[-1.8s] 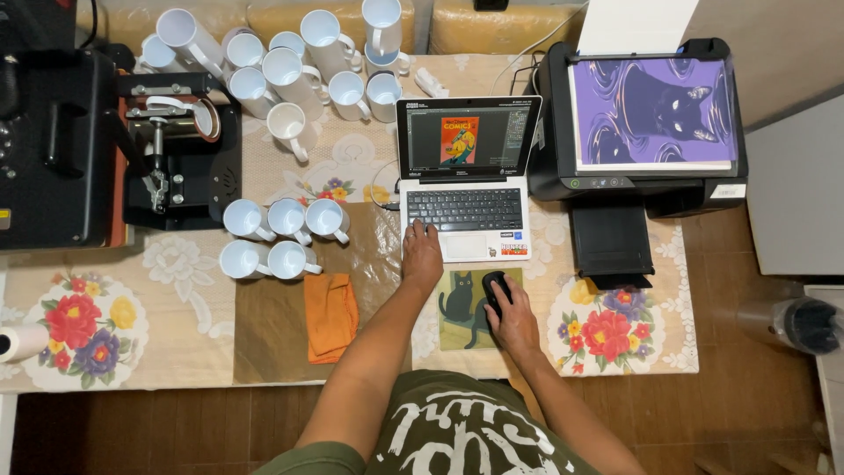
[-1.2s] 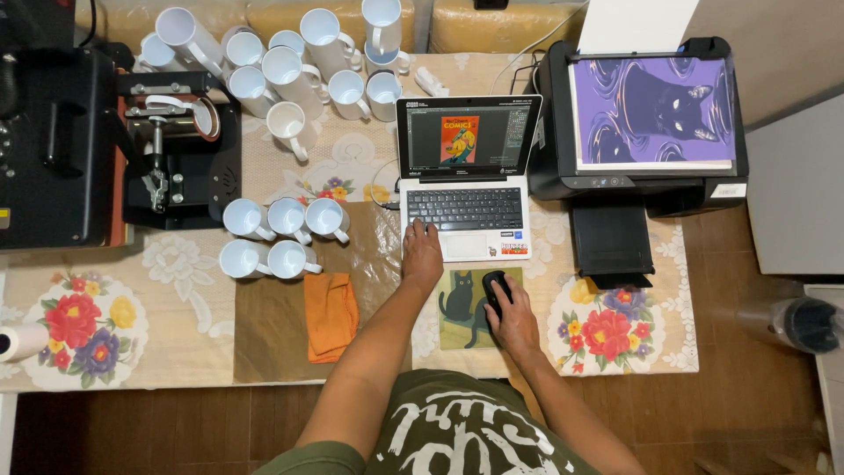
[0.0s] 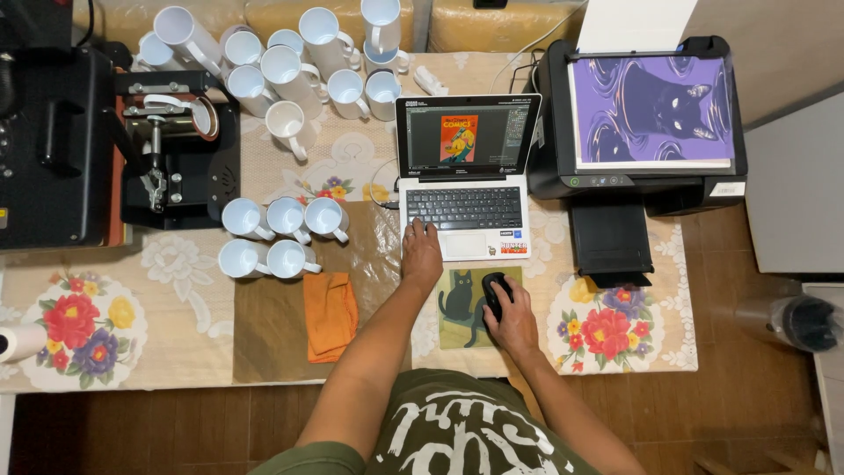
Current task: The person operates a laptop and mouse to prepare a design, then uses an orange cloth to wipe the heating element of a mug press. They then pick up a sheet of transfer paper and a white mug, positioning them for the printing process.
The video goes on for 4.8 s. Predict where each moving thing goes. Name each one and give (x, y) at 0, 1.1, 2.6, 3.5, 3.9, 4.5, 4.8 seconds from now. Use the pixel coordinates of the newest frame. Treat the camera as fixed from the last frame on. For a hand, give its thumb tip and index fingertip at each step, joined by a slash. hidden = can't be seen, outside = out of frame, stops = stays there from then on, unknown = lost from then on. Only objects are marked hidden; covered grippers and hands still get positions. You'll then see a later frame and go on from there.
orange cloth: (330, 315) (330, 315) (245, 298) (227, 195) (258, 205) (250, 230) (252, 211)
black mug press lever: (123, 136) (123, 136) (123, 136) (123, 136) (123, 136) (146, 129) (159, 133)
left hand: (429, 255)/(429, 227) (393, 306)/(384, 286) (220, 298)/(204, 281) (130, 261)/(118, 231) (132, 177)/(111, 150) (155, 93)/(166, 124) (167, 105)/(182, 120)
right hand: (486, 306)/(492, 282) (474, 313)/(485, 281) (233, 295)/(239, 287) (200, 224)/(190, 180) (227, 216)/(221, 177) (214, 213)/(219, 181) (200, 209)/(206, 180)

